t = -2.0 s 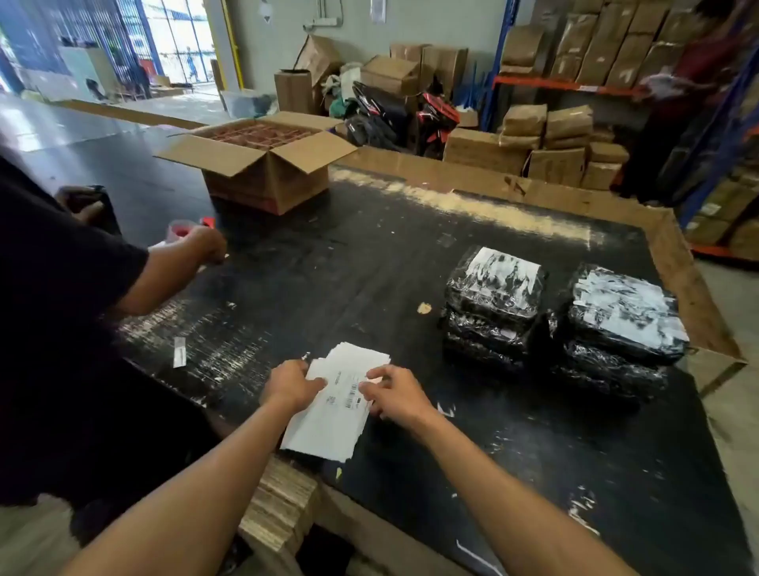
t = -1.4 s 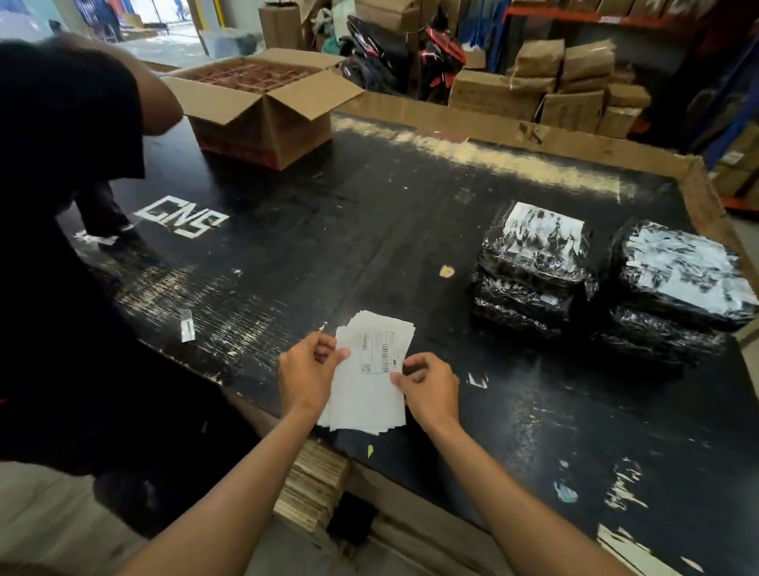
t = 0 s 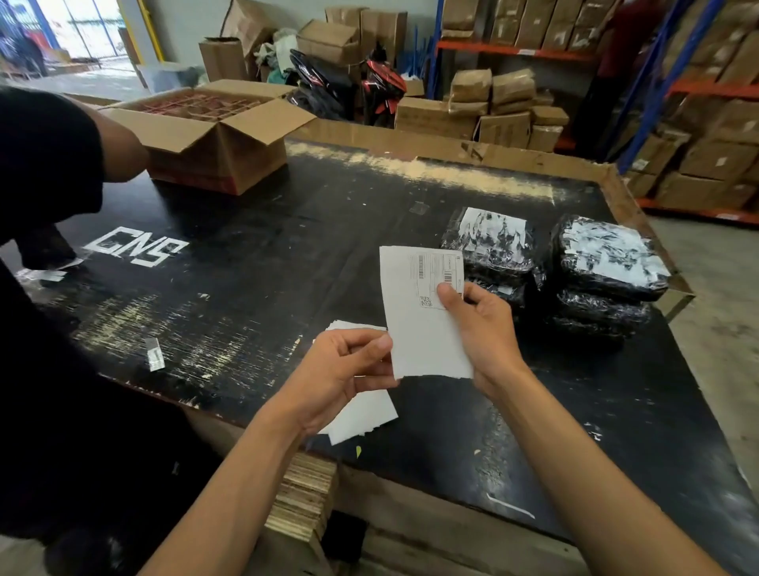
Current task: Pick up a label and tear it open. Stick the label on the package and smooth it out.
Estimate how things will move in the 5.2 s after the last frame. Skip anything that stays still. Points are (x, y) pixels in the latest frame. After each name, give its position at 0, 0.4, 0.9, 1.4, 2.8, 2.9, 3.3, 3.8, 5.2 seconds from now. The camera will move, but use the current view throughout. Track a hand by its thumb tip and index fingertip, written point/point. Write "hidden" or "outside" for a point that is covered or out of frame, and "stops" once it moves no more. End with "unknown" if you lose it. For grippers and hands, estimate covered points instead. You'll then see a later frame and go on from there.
white shipping label: (425, 312) (443, 304) (449, 299) (449, 311) (420, 381) (423, 382) (449, 320) (465, 312) (564, 217)
white label backing sheet: hidden hidden hidden hidden hidden hidden (431, 318) (438, 317) (406, 248)
left hand: (390, 341)/(409, 338) (407, 344)/(427, 345) (420, 351)/(427, 344) (425, 336)/(427, 329) (439, 341)/(442, 343) (436, 338)/(438, 342) (396, 321)/(381, 333) (413, 303)/(423, 298) (382, 243)/(384, 249)
right hand: (439, 287)/(432, 286) (458, 279)/(451, 278) (463, 276)/(459, 277) (461, 293)/(460, 292) (441, 343)/(441, 340) (444, 335)/(449, 340) (495, 324)/(499, 327) (506, 319)/(500, 304) (597, 217)/(585, 212)

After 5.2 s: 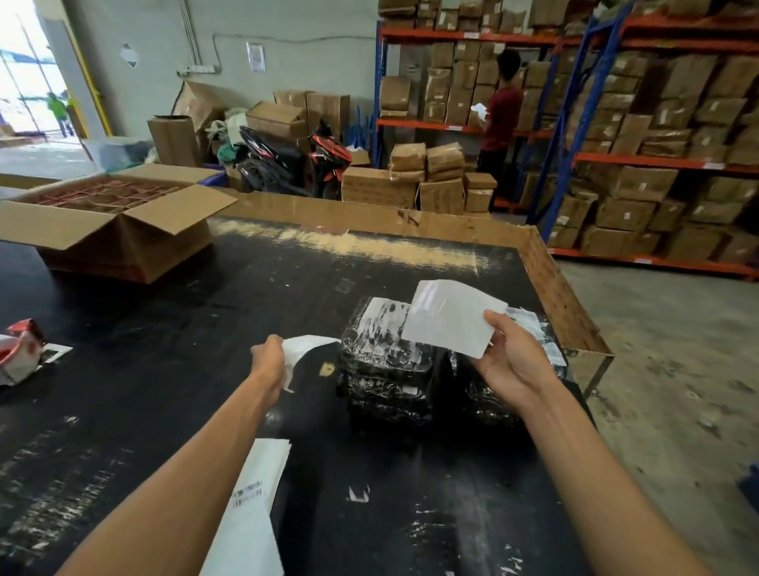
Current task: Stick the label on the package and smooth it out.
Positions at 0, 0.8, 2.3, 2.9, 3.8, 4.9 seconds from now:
white shipping label: (452, 317) (453, 267) (391, 333) (388, 331) (391, 333) (407, 383)
white label backing sheet: (302, 352) (291, 379) stops
black wrapped package: (389, 340) (389, 340) (389, 340) (389, 340) (388, 343) (402, 392)
left hand: (280, 345)/(286, 348) (349, 302)/(348, 295) (384, 345)/(391, 297) (374, 317)/(381, 297) (353, 320)/(353, 324) (347, 366)/(355, 373)
right hand: (481, 317)/(470, 312) (464, 272)/(444, 279) (409, 314)/(407, 302) (396, 322)/(420, 306) (409, 344)/(435, 321) (440, 392)/(452, 360)

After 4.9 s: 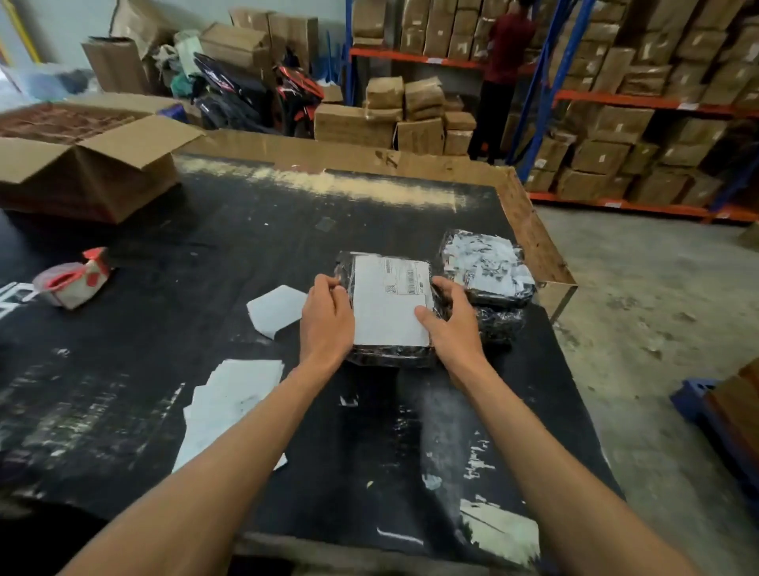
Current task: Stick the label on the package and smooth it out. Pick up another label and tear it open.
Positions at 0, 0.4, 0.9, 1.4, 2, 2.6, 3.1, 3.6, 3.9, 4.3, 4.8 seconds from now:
white shipping label: (391, 300) (380, 412) (384, 408) (389, 422) stops
black wrapped package: (387, 309) (380, 419) (381, 423) (390, 431) stops
white shipping label: (235, 410) (235, 410) (241, 417) (248, 423) (267, 350) (280, 324) (282, 324) (295, 333) (277, 318) (282, 336) (301, 355)
left hand: (334, 287)/(343, 294) (352, 397)/(336, 404) (274, 387)/(274, 399) (221, 431)/(203, 424) (217, 367)/(236, 364) (232, 352)/(251, 345) (232, 339)/(251, 338) (258, 327)/(271, 332) (276, 335)/(286, 344) (288, 347)/(294, 355) (289, 351)/(297, 345)
right hand: (421, 308)/(433, 280) (410, 412)/(415, 382) (334, 430)/(331, 407) (253, 453)/(278, 434) (285, 359)/(275, 357) (293, 334)/(283, 331) (289, 330)/(282, 330) (274, 326)/(276, 324) (275, 352)/(280, 344) (299, 354)/(294, 361) (329, 356)/(323, 364)

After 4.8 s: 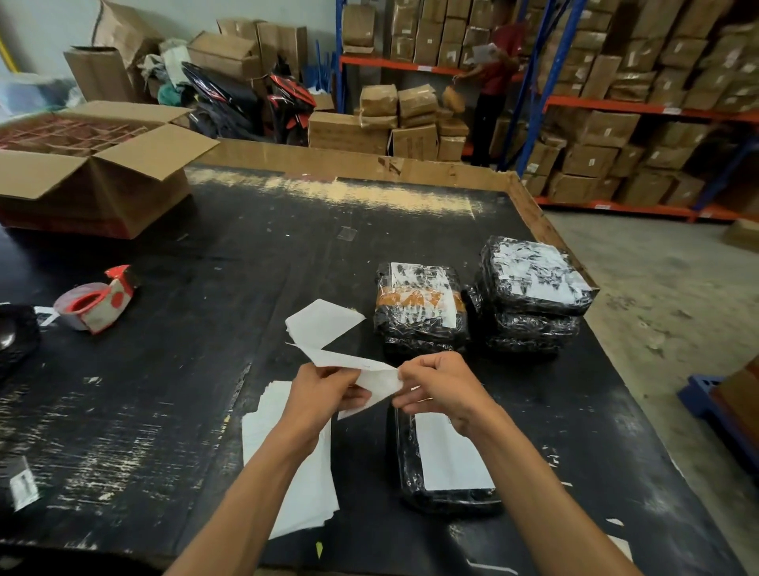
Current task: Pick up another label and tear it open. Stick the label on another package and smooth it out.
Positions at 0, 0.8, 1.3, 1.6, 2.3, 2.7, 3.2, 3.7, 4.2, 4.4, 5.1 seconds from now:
white shipping label: (356, 372) (359, 363) (350, 353) (367, 350) (407, 321) (460, 297) (462, 255) (471, 222) (444, 219) (432, 237) (423, 275)
white label backing sheet: hidden hidden hidden (336, 339) (334, 316) (331, 297) (305, 315) (314, 320) stops
left hand: (356, 369)/(362, 363) (339, 352)/(347, 348) (339, 353)/(351, 349) (332, 350)/(340, 353) (311, 306)/(323, 305) (282, 296)/(299, 300) (304, 334)/(304, 330) (337, 306)/(334, 304) (395, 292)/(383, 272) (395, 290)/(383, 270) (394, 285)/(391, 267)
right hand: (400, 373)/(393, 382) (392, 353)/(384, 355) (376, 372)/(376, 369) (396, 354)/(394, 355) (452, 334)/(447, 332) (503, 307)/(495, 305) (504, 276)/(501, 272) (495, 225)/(497, 230) (466, 226)/(467, 235) (453, 244)/(452, 248) (430, 291)/(429, 298)

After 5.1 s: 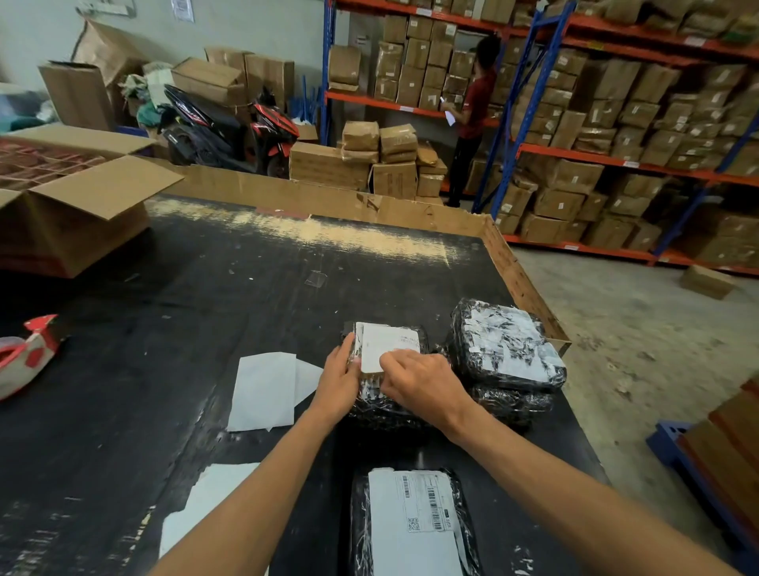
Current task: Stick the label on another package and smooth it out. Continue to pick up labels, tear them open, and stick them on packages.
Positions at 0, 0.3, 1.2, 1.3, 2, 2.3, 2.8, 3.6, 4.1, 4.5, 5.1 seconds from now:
black wrapped package with brown tape: (388, 366) (388, 366) (388, 366) (388, 366) (388, 366) (385, 372) (388, 372) (392, 369) (417, 435) (423, 557) (418, 561)
white shipping label: (388, 348) (388, 358) (390, 364) (390, 365) (392, 365) (392, 367) (392, 366) (399, 368) (424, 439) (425, 562) (426, 560)
left hand: (358, 353)/(356, 330) (352, 348)/(357, 330) (374, 402)/(368, 334) (374, 402)/(369, 334) (378, 392)/(371, 329) (373, 350)/(369, 329) (377, 330)/(341, 330) (366, 354)/(358, 352) (376, 395)/(372, 393) (383, 529)/(375, 492) (398, 536)/(375, 497)
right hand: (395, 367)/(394, 375) (390, 386)/(390, 394) (414, 413)/(413, 410) (422, 414)/(423, 414) (407, 353)/(412, 332) (391, 359)/(417, 334) (400, 331)/(416, 335) (405, 350)/(428, 345) (414, 414)/(428, 387) outside/(438, 493) (438, 575)/(460, 472)

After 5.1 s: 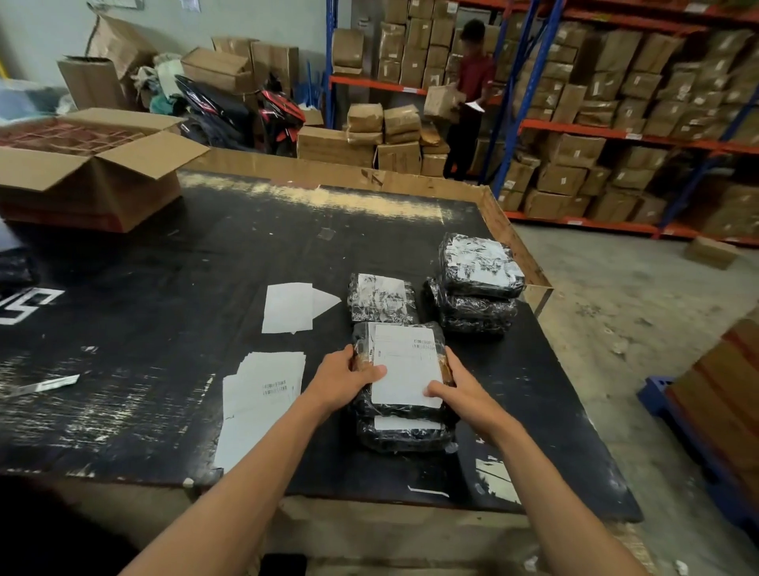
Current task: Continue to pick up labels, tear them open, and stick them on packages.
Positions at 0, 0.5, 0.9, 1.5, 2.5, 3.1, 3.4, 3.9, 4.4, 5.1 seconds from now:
white shipping label: (263, 404) (263, 404) (270, 410) (272, 374) (301, 349) (286, 319) (285, 335) (293, 355) (273, 381) (271, 375)
left hand: (389, 369)/(374, 358) (247, 387)/(229, 389) (246, 406)/(231, 403) (223, 364)/(233, 360) (248, 342)/(269, 341) (271, 343)/(281, 346) (279, 352)/(283, 358) (273, 376)/(275, 383) (272, 392)/(269, 397) (257, 372)/(277, 374)
right hand: (416, 392)/(437, 344) (304, 380)/(297, 350) (276, 428)/(294, 393) (288, 377)/(283, 387) (312, 333)/(304, 342) (287, 367)/(291, 361) (282, 368)/(288, 369) (273, 387)/(274, 399) (297, 396)/(300, 400) (281, 417)/(281, 405)

